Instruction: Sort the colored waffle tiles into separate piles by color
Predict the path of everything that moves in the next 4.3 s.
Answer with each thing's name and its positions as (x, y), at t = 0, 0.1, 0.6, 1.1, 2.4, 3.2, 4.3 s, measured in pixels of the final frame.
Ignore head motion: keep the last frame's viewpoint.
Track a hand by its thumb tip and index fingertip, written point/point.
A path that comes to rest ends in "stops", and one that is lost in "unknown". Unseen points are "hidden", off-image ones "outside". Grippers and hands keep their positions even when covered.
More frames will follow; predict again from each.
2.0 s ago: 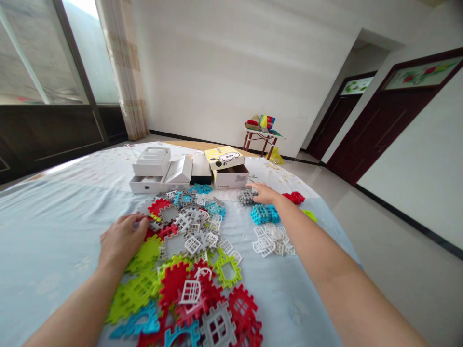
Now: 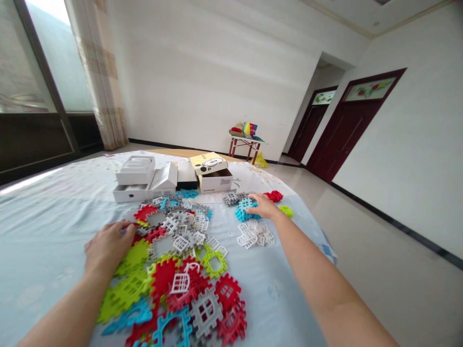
blue waffle tile: (207, 213) (207, 213) (207, 213) (207, 213) (217, 225) (243, 206) (246, 209)
right hand: (248, 211)/(247, 197) (250, 212)/(249, 198) (247, 210)/(245, 202) (232, 213)/(228, 204) (221, 232)/(216, 219) (246, 211)/(239, 198) (212, 217)/(207, 214)

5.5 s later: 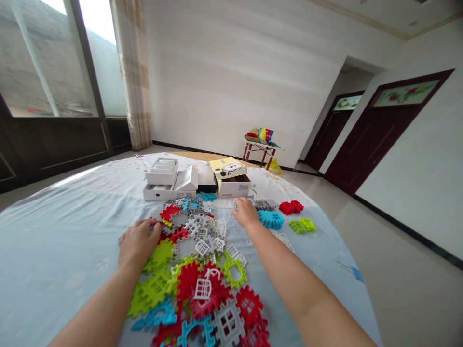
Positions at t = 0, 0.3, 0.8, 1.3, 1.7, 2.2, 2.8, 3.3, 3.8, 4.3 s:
white window insert: (220, 228) (220, 228) (222, 228) (276, 237) (272, 238) (272, 238) hidden hidden hidden hidden
white window insert: (218, 244) (218, 244) (218, 244) (218, 244) (218, 244) (218, 244) (220, 239) (221, 235) (224, 227) (267, 246)
left hand: (160, 223)/(159, 223) (160, 223)/(160, 224) (161, 222)/(159, 223) (159, 221)/(157, 221) (198, 229)/(195, 226) (204, 245)/(203, 243) (262, 218)/(254, 217) (226, 236)/(221, 232) (226, 220)/(215, 221) (271, 226)/(259, 230)
right hand: (235, 209)/(234, 203) (223, 221)/(222, 217) (226, 226)/(222, 220) (283, 230)/(278, 225) (295, 230)/(290, 226) stops

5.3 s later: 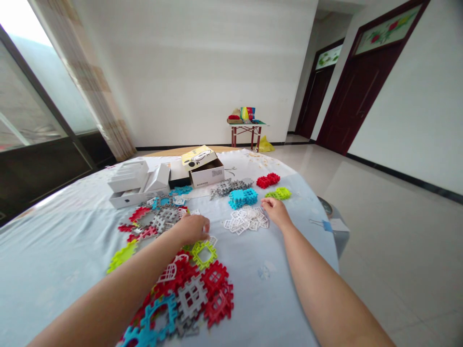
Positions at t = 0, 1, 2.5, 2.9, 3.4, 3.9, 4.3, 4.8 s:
white window insert: (205, 235) (230, 212) (236, 218) hidden hidden hidden hidden hidden
white window insert: (213, 241) hidden (203, 220) (230, 223) hidden hidden hidden hidden
green waffle tile with arched hole: (205, 254) (205, 254) (205, 254) (205, 254) (208, 260) (217, 231) (206, 230) (207, 229)
left hand: (209, 237)/(207, 234) (236, 209)/(230, 210) (208, 215)/(204, 219) (229, 215)/(224, 213) (218, 258)/(212, 243) (220, 236)/(222, 222) (203, 238)/(207, 217) (205, 236)/(208, 218)

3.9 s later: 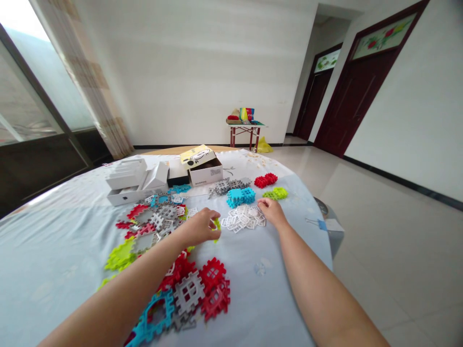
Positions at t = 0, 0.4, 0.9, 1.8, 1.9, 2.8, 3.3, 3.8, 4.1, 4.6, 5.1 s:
green waffle tile with arched hole: (215, 228) (204, 227) (205, 227) (222, 232) (221, 233) (273, 191) (275, 193) (274, 194) (270, 192) (275, 192) (275, 192)
gray waffle tile with window: hidden hidden hidden (184, 232) (184, 232) (184, 232) (184, 232) (184, 232) (184, 232) (186, 232) (196, 220)
white window insert: hidden hidden hidden hidden hidden hidden hidden hidden (186, 231) (187, 232) (198, 220)
left hand: (218, 234)/(220, 220) (201, 235)/(205, 215) (203, 234)/(206, 216) (163, 211)/(161, 208) (154, 215)/(152, 212) unknown
right hand: (260, 204)/(257, 203) (260, 204)/(257, 203) (260, 204)/(257, 203) (224, 247)/(216, 226) (224, 246)/(216, 227) (273, 197)/(270, 184) (275, 199)/(270, 193) (275, 198)/(270, 195) (267, 195)/(262, 191) (192, 236)/(188, 226) (205, 225)/(191, 211)

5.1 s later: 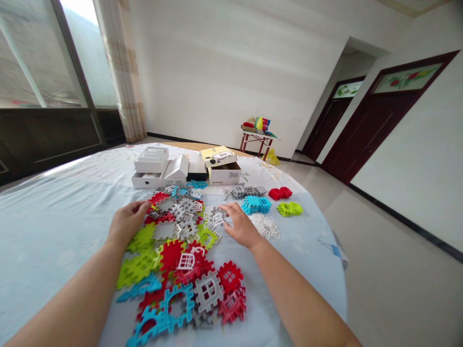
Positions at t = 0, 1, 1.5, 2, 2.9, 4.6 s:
gray waffle tile with window: (216, 218) (222, 226) (244, 192) (256, 189) stops
green waffle tile with window: (206, 236) (206, 236) (206, 236) (206, 236) (206, 234) (294, 203)
white window insert: (216, 219) (215, 225) stops
right hand: (226, 224)/(216, 208) (220, 235)/(220, 221) (244, 200)/(248, 189) unknown

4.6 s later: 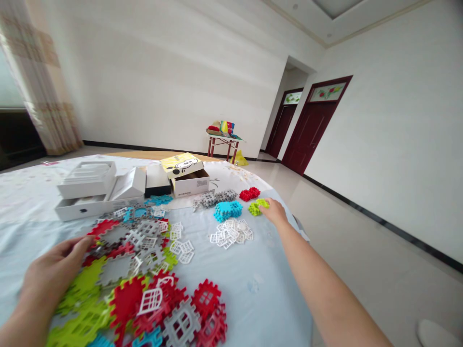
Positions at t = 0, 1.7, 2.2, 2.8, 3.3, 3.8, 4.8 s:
white window insert: (185, 247) (185, 247) (185, 247) (185, 247) (187, 248) (221, 229) (223, 230)
white window insert: (186, 256) (186, 256) (186, 256) (186, 256) (186, 256) (186, 256) (211, 242)
right hand: (260, 207)/(263, 201) (267, 201)/(268, 201) (266, 206)/(264, 202) (264, 196)/(262, 193) (188, 251)/(180, 246) (218, 226)/(215, 220) (207, 251)/(208, 248)

